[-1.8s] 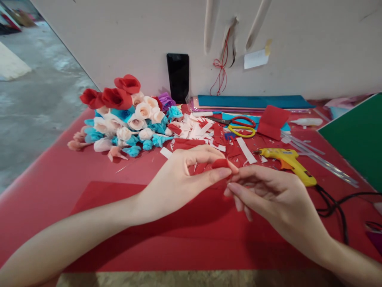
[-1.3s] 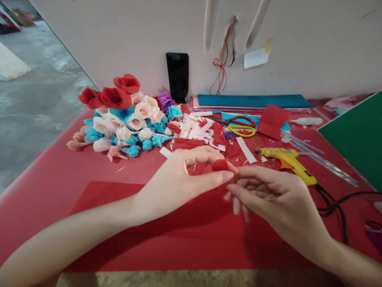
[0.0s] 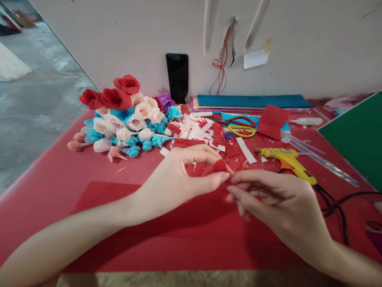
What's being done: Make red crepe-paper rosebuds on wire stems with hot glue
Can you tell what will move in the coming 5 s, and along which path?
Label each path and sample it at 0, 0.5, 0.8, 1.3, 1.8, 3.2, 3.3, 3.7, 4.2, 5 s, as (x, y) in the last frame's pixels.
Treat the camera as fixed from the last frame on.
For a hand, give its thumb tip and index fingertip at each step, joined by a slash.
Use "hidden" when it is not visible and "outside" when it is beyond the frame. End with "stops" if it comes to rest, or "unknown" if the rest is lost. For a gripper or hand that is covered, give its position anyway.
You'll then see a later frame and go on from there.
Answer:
wire stem with red crepe-paper bud: (220, 167) (220, 169) (220, 169) (222, 168) (224, 172) (230, 180) (231, 182) (234, 194) (234, 199) (236, 156)
left hand: (228, 175)/(226, 181) (232, 175)/(231, 181) (230, 174)/(230, 181) (232, 174)/(222, 179) (229, 181)/(228, 185) (229, 187)/(226, 189) (230, 189)/(227, 192) (230, 199)/(230, 203) (227, 204)/(233, 208) (240, 220)/(255, 222)
right hand: (230, 190)/(229, 186) (230, 190)/(228, 184) (231, 192)/(228, 188) (232, 191)/(230, 187) (232, 192)/(231, 194) (236, 186)/(235, 181) (235, 187)/(234, 182) (240, 200)/(240, 196) (239, 200)/(241, 200) (268, 159)/(271, 157)

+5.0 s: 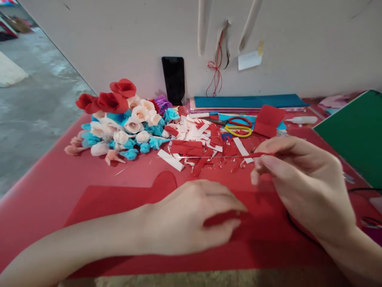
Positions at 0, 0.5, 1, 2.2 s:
wire stem with red crepe-paper bud: (230, 156) (201, 189) (197, 188) (192, 174)
left hand: (234, 220)/(249, 220) (230, 192)/(242, 186) (226, 191)/(239, 188) (224, 177)/(237, 179)
right hand: (260, 158)/(263, 157) (244, 185)/(248, 181) (240, 184)/(244, 182) (235, 180)/(240, 180)

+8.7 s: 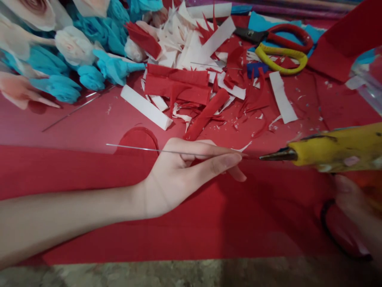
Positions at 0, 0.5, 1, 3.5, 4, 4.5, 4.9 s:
wire stem with red crepe-paper bud: (185, 154) (185, 154) (186, 154) (196, 161) stops
yellow hot glue gun: hidden hidden outside (374, 126) stops
left hand: (237, 158)/(251, 167) (238, 159)/(251, 166) (238, 159)/(253, 178) (242, 177)/(265, 199) (244, 178)/(260, 206) (245, 181)/(265, 200) (244, 174)/(256, 190)

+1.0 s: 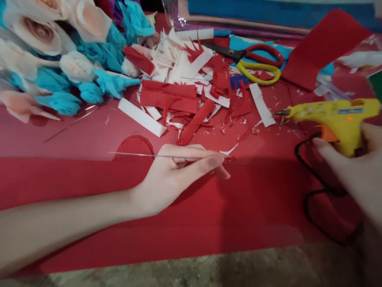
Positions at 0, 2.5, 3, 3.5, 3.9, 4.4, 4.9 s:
wire stem with red crepe-paper bud: (178, 157) (186, 162) stops
yellow hot glue gun: (340, 120) (332, 127) stops
left hand: (221, 159)/(234, 174) (224, 173)/(240, 189) (226, 174)/(238, 195) (227, 177)/(241, 190) (225, 171)/(235, 183) (225, 173)/(232, 190) (226, 173)/(232, 195)

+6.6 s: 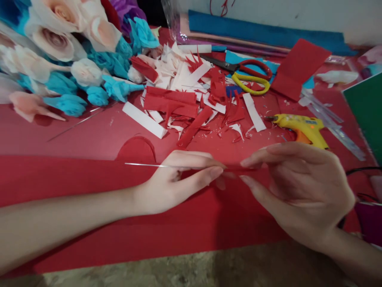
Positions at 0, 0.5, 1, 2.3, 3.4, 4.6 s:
wire stem with red crepe-paper bud: (191, 168) (188, 168) (194, 195) (228, 226) (228, 230) (228, 229)
left hand: (220, 170)/(226, 188) (219, 174)/(241, 184) (224, 197)/(241, 206) (231, 240)/(205, 243) (232, 241)/(198, 239) (232, 239)/(200, 237)

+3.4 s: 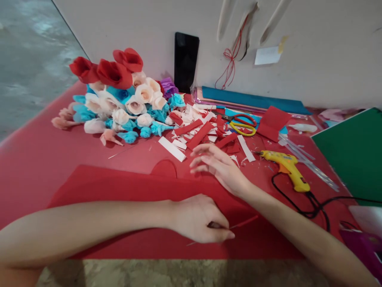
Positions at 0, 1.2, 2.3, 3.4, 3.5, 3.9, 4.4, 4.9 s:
wire stem with red crepe-paper bud: (230, 229) (230, 228) (234, 229) (181, 191) (182, 196) (183, 207) (182, 196) (182, 195)
large red crepe-paper sheet: (167, 191) (167, 191) (167, 191) (172, 217) (172, 219) (179, 221) stops
red crepe-paper petal: hidden (196, 160) (200, 163) (199, 173) (197, 175) (195, 185) (193, 182) (194, 181)
left hand: (233, 237)/(209, 236) (233, 235)/(210, 235) (237, 236)/(219, 243) (175, 187)/(172, 188) (173, 190)/(173, 192) (169, 196)/(177, 194) (172, 192)/(174, 192) (177, 194)/(183, 190)
right hand: (203, 157)/(195, 154) (200, 155)/(201, 149) (207, 159)/(205, 158) (207, 167)/(205, 170) (206, 169)/(204, 171) (202, 178)/(198, 181) (199, 180)/(188, 173) (202, 172)/(191, 175)

